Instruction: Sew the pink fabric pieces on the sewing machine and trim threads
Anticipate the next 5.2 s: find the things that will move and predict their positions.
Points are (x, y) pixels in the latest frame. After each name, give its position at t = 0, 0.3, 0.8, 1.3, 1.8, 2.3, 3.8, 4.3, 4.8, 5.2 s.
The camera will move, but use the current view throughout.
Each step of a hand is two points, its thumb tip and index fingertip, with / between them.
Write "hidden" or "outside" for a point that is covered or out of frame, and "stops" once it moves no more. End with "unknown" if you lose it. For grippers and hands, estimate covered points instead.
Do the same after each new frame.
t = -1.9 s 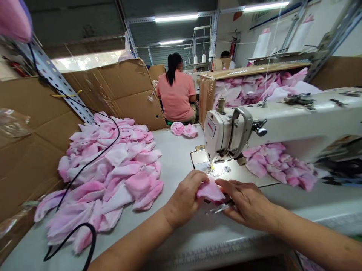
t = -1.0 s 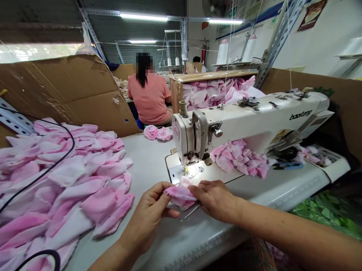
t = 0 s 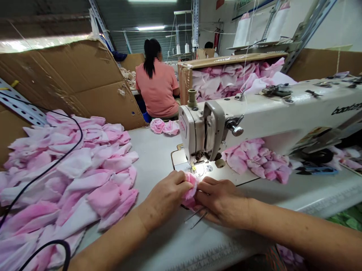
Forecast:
pink ruffled fabric flower: (191, 190) (188, 186) (187, 181) (187, 180) (188, 180) (186, 182) (189, 180) stops
metal tweezers: (197, 217) (200, 207) (194, 207) (198, 208) (199, 208) (200, 210) (204, 219) (203, 200) (201, 184) (201, 173)
left hand: (190, 189)/(190, 198) (185, 187)/(189, 185) (178, 177)/(180, 181) (184, 182)/(189, 182) (191, 184)/(194, 183) (190, 187)/(192, 184) (193, 187)/(194, 187) (195, 191)/(197, 188) (190, 186)/(199, 186) (192, 187)/(199, 183)
right hand: (196, 208)/(198, 202) (199, 200)/(193, 189) (198, 201)/(195, 193) (198, 201)/(193, 191) (200, 203)/(197, 196) (202, 201)/(191, 189) (200, 200)/(199, 201) unknown

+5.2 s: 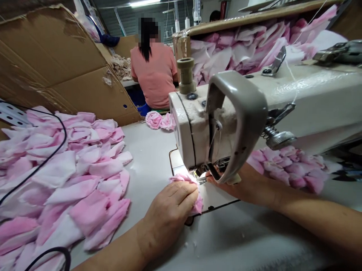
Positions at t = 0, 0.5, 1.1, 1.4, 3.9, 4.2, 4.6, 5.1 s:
pink ruffled fabric flower: (191, 191) (192, 186) (191, 186) (192, 187) (191, 182) (193, 183) (194, 184) (192, 181)
metal tweezers: (204, 179) (204, 180) (205, 179) (205, 179) (207, 177) (209, 183) (210, 187) (209, 183)
left hand: (193, 201)/(202, 195) (194, 194)/(203, 189) (194, 198)/(204, 193) (194, 200)/(205, 196) (196, 193)/(201, 193) (192, 192)/(203, 187) (195, 192)/(204, 189) (199, 190)/(202, 182)
right hand: (212, 174)/(210, 177) (221, 174)/(226, 182) (221, 176)/(219, 183) (220, 178)/(219, 184) (222, 173)/(224, 180) (225, 180)/(224, 186) (220, 182)/(226, 190) (219, 178)/(220, 187)

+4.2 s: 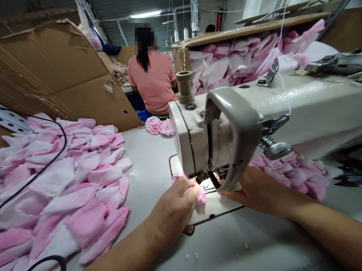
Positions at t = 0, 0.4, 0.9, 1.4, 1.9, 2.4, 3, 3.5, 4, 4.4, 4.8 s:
pink ruffled fabric flower: (195, 190) (196, 191) (194, 188) (197, 188) (195, 188) (194, 185) (176, 173) (176, 173) (175, 173) (189, 178) (183, 170)
metal tweezers: (210, 190) (212, 194) (210, 190) (210, 194) (208, 194) (207, 191) (206, 188) (207, 187) (207, 186) (223, 177) (242, 167)
left hand: (193, 200)/(205, 194) (196, 200)/(205, 196) (201, 197)/(203, 189) (197, 192)/(202, 190) (200, 193)/(202, 190) (198, 198)/(200, 193) (194, 190)/(203, 188) (197, 193)/(207, 186) (196, 190)/(206, 185) (190, 197)/(201, 184) (190, 184)/(201, 187)
right hand: (227, 187)/(226, 193) (222, 189)/(228, 197) (221, 185)/(222, 194) (220, 188)/(221, 197) (219, 189)/(218, 197) (216, 190)/(217, 197) (215, 187)/(216, 192) (215, 186)/(217, 190) (214, 186)/(216, 190) (212, 183)/(213, 186) (251, 172)/(246, 170)

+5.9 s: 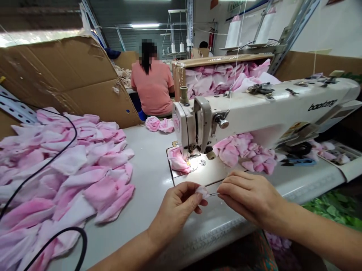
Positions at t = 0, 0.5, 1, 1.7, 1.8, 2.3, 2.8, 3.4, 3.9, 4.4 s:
metal tweezers: (215, 194) (214, 189) (195, 191) (192, 188) (191, 186) (184, 197) (186, 202) (185, 202) hidden hidden
small pale pink fabric petal: (202, 193) (190, 191) (184, 186) (184, 189) (184, 187) (180, 201) (181, 208) (181, 207) hidden hidden
left hand: (207, 191)/(207, 192) (193, 189)/(194, 196) (187, 184)/(190, 190) (173, 166)/(179, 166) (174, 163)/(181, 163) (181, 179)/(181, 184) (179, 160)/(178, 161) (174, 154)/(175, 144) unknown
right hand: (223, 196)/(219, 197) (214, 193)/(210, 192) (199, 195)/(194, 196) (199, 189)/(196, 192) (198, 185)/(195, 190) (194, 193)/(191, 198) (197, 200)/(190, 205) (195, 198)/(190, 203) unknown

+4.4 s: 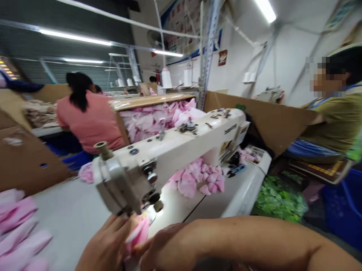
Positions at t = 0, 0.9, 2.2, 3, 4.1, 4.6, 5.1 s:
pink ruffled fabric flower: (137, 230) (133, 237) (138, 242) (139, 245) stops
metal tweezers: hidden (155, 237) hidden hidden hidden hidden (155, 230)
right hand: outside (159, 252)/(160, 252) unknown

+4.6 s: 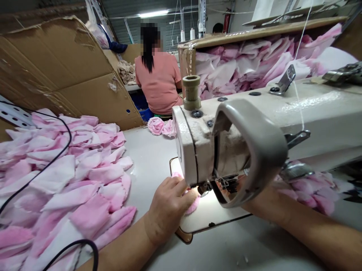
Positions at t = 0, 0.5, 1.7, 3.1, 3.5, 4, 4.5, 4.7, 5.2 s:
pink ruffled fabric flower: (190, 202) (191, 202) (189, 195) (186, 189) (184, 186) (180, 182) (179, 181) (178, 179) (176, 178)
left hand: (193, 196)/(197, 195) (192, 192)/(195, 192) (200, 202)/(197, 198) (198, 201)/(201, 200) (196, 201)/(202, 198) (198, 201)/(204, 199) (199, 200)/(202, 197) (197, 197)/(201, 196) (194, 195)/(195, 197)
right hand: (221, 186)/(225, 193) (220, 186)/(222, 196) (223, 187)/(224, 198) (227, 186)/(233, 199) (223, 188)/(225, 196) (226, 192)/(224, 199) (224, 187)/(225, 196) (222, 187)/(224, 196) (228, 187)/(235, 198)

